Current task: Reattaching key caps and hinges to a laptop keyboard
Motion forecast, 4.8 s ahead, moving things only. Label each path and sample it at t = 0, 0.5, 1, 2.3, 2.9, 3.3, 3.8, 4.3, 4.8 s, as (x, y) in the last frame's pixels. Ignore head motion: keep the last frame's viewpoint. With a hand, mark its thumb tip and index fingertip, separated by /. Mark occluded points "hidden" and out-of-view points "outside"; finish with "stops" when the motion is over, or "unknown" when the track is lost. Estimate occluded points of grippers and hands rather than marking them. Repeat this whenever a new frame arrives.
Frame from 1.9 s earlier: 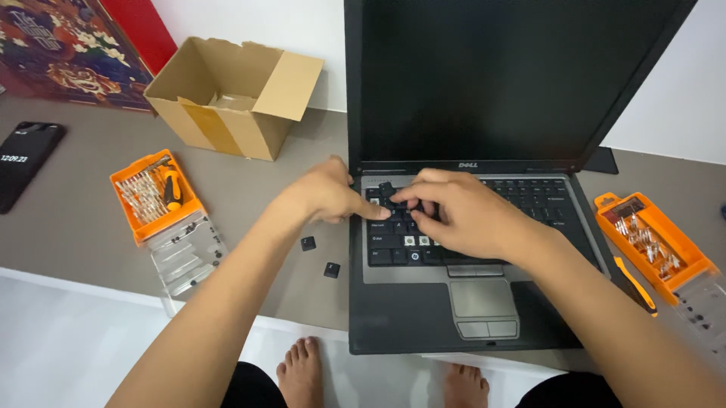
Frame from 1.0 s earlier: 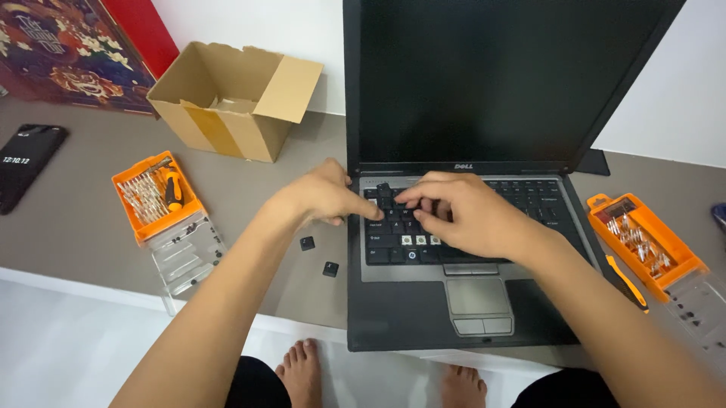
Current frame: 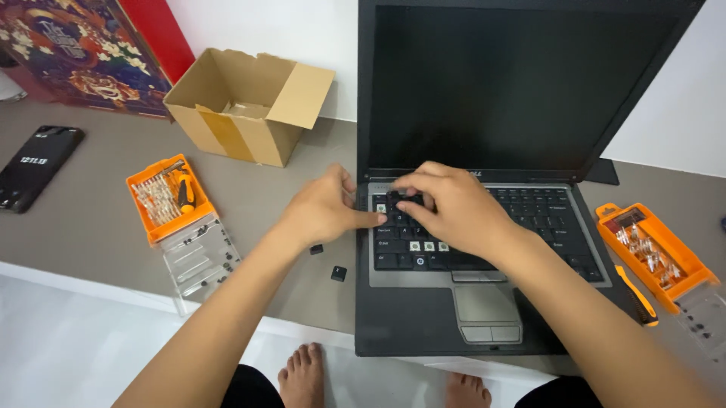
left hand: (381, 224)/(350, 196) (384, 225)/(355, 188) (381, 223)/(354, 187) (376, 225)/(351, 181) (380, 227)/(351, 186) (383, 228)/(353, 193) (384, 223)/(351, 187) (387, 219)/(348, 181) (380, 218)/(350, 178)
right hand: (405, 207)/(395, 190) (401, 226)/(393, 217) (407, 226)/(399, 217) (403, 222)/(393, 216) (397, 223)/(393, 216) (392, 219)/(394, 209) (413, 203)/(404, 193) (414, 203)/(404, 197) (406, 220)/(398, 212)

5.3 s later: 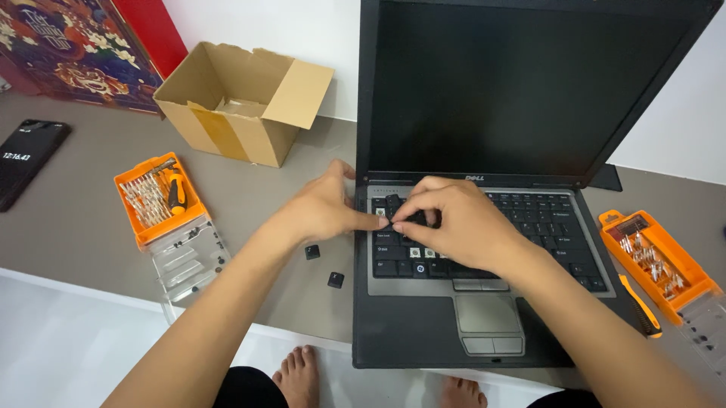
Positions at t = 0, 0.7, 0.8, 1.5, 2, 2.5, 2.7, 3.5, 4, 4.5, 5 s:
small black key cap: (394, 201) (394, 201) (394, 201) (393, 203) (376, 207) stops
left hand: (381, 225)/(352, 181) (386, 231)/(352, 184) (385, 236)/(351, 184) (391, 235)/(357, 188) (366, 200)/(354, 185) (368, 205)/(355, 183) (364, 204)/(356, 182) (366, 211)/(356, 184) (366, 214)/(355, 183) (367, 212)/(356, 182) (365, 208)/(355, 179)
right hand: (406, 227)/(396, 221) (409, 213)/(399, 205) (411, 209)/(400, 198) (404, 210)/(394, 200) (389, 212)/(381, 205) (388, 212)/(381, 207) (398, 221)/(393, 226) (405, 222)/(399, 230) (393, 215)/(398, 225) (406, 214)/(388, 219) (406, 212)/(389, 223)

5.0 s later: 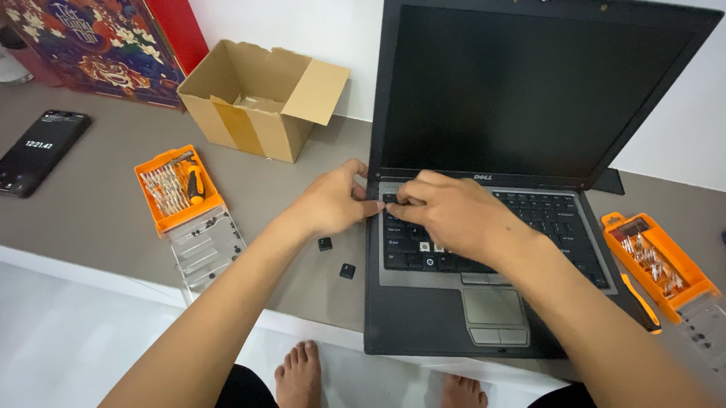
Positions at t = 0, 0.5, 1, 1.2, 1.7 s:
right hand: (418, 208)/(400, 218) (432, 203)/(405, 217) (437, 202)/(409, 221) (426, 199)/(400, 218) (437, 207)/(397, 210)

